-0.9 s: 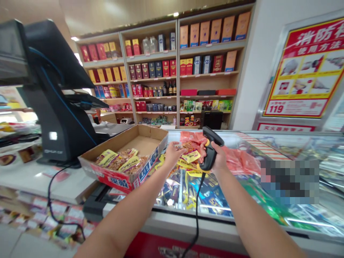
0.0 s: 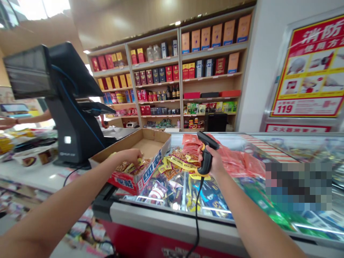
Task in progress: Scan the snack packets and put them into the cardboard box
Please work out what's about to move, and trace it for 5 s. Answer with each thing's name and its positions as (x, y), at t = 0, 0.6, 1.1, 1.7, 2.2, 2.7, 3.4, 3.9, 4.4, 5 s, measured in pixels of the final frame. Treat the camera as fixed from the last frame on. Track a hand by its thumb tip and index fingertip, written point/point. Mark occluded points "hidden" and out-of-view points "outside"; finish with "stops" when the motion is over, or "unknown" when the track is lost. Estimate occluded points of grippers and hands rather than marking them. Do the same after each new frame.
black and yellow barcode scanner: (206, 153) (205, 153) (201, 158) (197, 163) (197, 163) (202, 157) (206, 153) (206, 153) (205, 153) (199, 163)
yellow-topped snack packet: (138, 162) (157, 139) (174, 148) (171, 151) (171, 150) (172, 150) (176, 156) (176, 156) (176, 156) hidden
yellow-topped snack packet: hidden hidden hidden hidden hidden hidden hidden (143, 161) (148, 144) (169, 144)
left hand: (137, 168)/(137, 164) (152, 135)/(151, 135) (180, 149)/(174, 150) (181, 151)/(175, 152) (181, 151)/(174, 153) (180, 150)/(173, 151) (182, 152)/(179, 147) (140, 169)/(149, 159) (149, 147)/(144, 143) (170, 145)/(168, 145)
right hand: (206, 146)/(202, 148) (204, 146)/(200, 149) (197, 151)/(195, 154) (191, 157)/(192, 163) (191, 157)/(192, 162) (198, 150)/(196, 152) (203, 147)/(202, 148) (203, 146)/(202, 148) (202, 147)/(202, 149) (190, 155)/(192, 159)

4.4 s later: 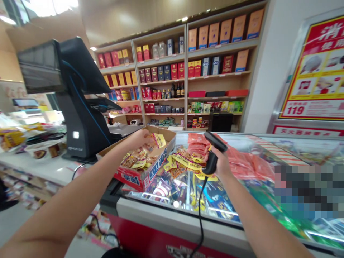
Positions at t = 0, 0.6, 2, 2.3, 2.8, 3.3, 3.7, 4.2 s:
black and yellow barcode scanner: (213, 153) (206, 162) (208, 157) (207, 157) (207, 156) (208, 157) (206, 159) (202, 168)
yellow-topped snack packet: (155, 141) (175, 143) (180, 152) (181, 152) (181, 152) hidden hidden hidden
yellow-topped snack packet: hidden hidden hidden (139, 155) (140, 152) (177, 137) (172, 150) (165, 146)
left hand: (156, 144)/(151, 141) (176, 143)/(174, 144) (177, 149)/(178, 144) (143, 155)/(150, 148) (143, 150)/(143, 147) (175, 136)/(174, 139) (176, 147)/(174, 151) (177, 151)/(174, 153)
right hand: (211, 146)/(209, 148) (198, 155)/(199, 158) (202, 150)/(202, 154) (202, 150)/(202, 155) (201, 150)/(201, 154) (202, 150)/(201, 153) (200, 152)/(199, 156) (193, 162)/(193, 166)

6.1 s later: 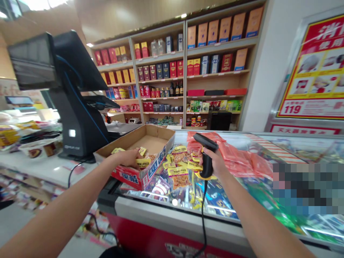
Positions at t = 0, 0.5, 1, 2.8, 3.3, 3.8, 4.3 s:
yellow-topped snack packet: (138, 163) (175, 135) (169, 145) (183, 153) stops
yellow-topped snack packet: hidden (120, 156) (120, 156) (120, 156) (127, 154) (134, 152) (151, 137)
left hand: (139, 168)/(139, 165) (176, 135)/(175, 136) (176, 147)/(173, 148) (185, 157)/(181, 145) (150, 141)/(151, 136) (130, 151)/(129, 150) (149, 135)/(147, 135)

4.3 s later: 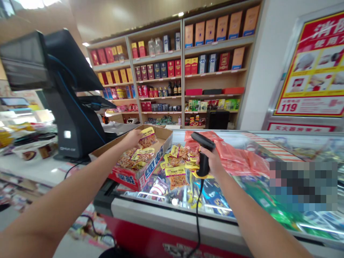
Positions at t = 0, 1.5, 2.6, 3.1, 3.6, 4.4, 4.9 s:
black and yellow barcode scanner: (203, 154) (199, 160) (202, 155) (202, 155) (201, 156) (199, 162) (198, 163)
yellow-topped snack packet: (147, 137) (171, 140) (178, 151) (180, 176) stops
yellow-topped snack packet: (144, 154) (144, 154) (144, 154) (144, 154) (148, 145) (172, 143) (173, 144)
left hand: (146, 135)/(144, 135) (169, 139)/(170, 140) (175, 147)/(173, 139) (147, 150)/(142, 150) (148, 146)/(148, 143) (167, 142)/(168, 143) (168, 142)/(168, 143)
right hand: (198, 147)/(198, 149) (190, 155)/(192, 159) (195, 149)/(196, 151) (195, 149)/(195, 152) (194, 149)/(196, 153) (188, 158)/(192, 161) (188, 158)/(191, 161)

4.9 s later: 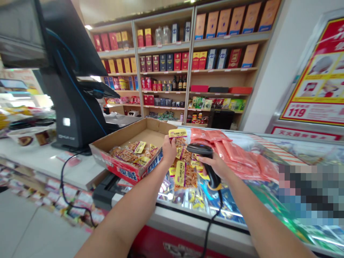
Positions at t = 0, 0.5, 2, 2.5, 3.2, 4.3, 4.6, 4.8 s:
black and yellow barcode scanner: (207, 163) (209, 160) (210, 157) (209, 157) (207, 162) (209, 157) stops
yellow-topped snack packet: (179, 141) (183, 148) (184, 149) hidden hidden hidden hidden hidden
yellow-topped snack packet: hidden hidden (162, 127) (180, 140) (179, 139) (182, 145) stops
left hand: (173, 138)/(174, 139) (179, 142)/(177, 136) (164, 124)/(164, 124) (179, 142)/(177, 140) (176, 142)/(174, 139) (163, 136)/(162, 135) unknown
right hand: (197, 157)/(199, 160) (199, 153)/(201, 156) (201, 151)/(202, 154) (202, 151)/(202, 154) (197, 157)/(200, 161) (201, 150)/(202, 157) stops

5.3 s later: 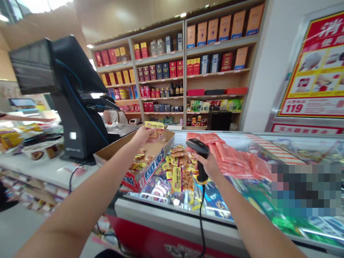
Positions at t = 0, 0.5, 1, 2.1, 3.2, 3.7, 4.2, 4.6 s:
black and yellow barcode scanner: (200, 159) (201, 162) (200, 165) (201, 162) (201, 161) (201, 161) (203, 159) (198, 166)
yellow-topped snack packet: (155, 130) (174, 144) (173, 144) (179, 145) (177, 150) (177, 150) hidden hidden
yellow-topped snack packet: hidden (137, 154) (137, 154) (137, 154) (139, 152) (147, 141) (170, 146) (168, 153)
left hand: (157, 131)/(157, 130) (174, 145)/(172, 144) (173, 145)/(172, 144) (178, 148)/(176, 144) (145, 136)/(137, 141) (147, 141)/(144, 138) (176, 140)/(175, 144) (175, 148)/(171, 154)
right hand: (193, 154)/(194, 158) (191, 158)/(194, 161) (190, 160)/(194, 165) (192, 156)/(195, 159) (192, 156)/(194, 159) (192, 156)/(194, 159) (195, 154)/(196, 157) (190, 163)/(188, 161)

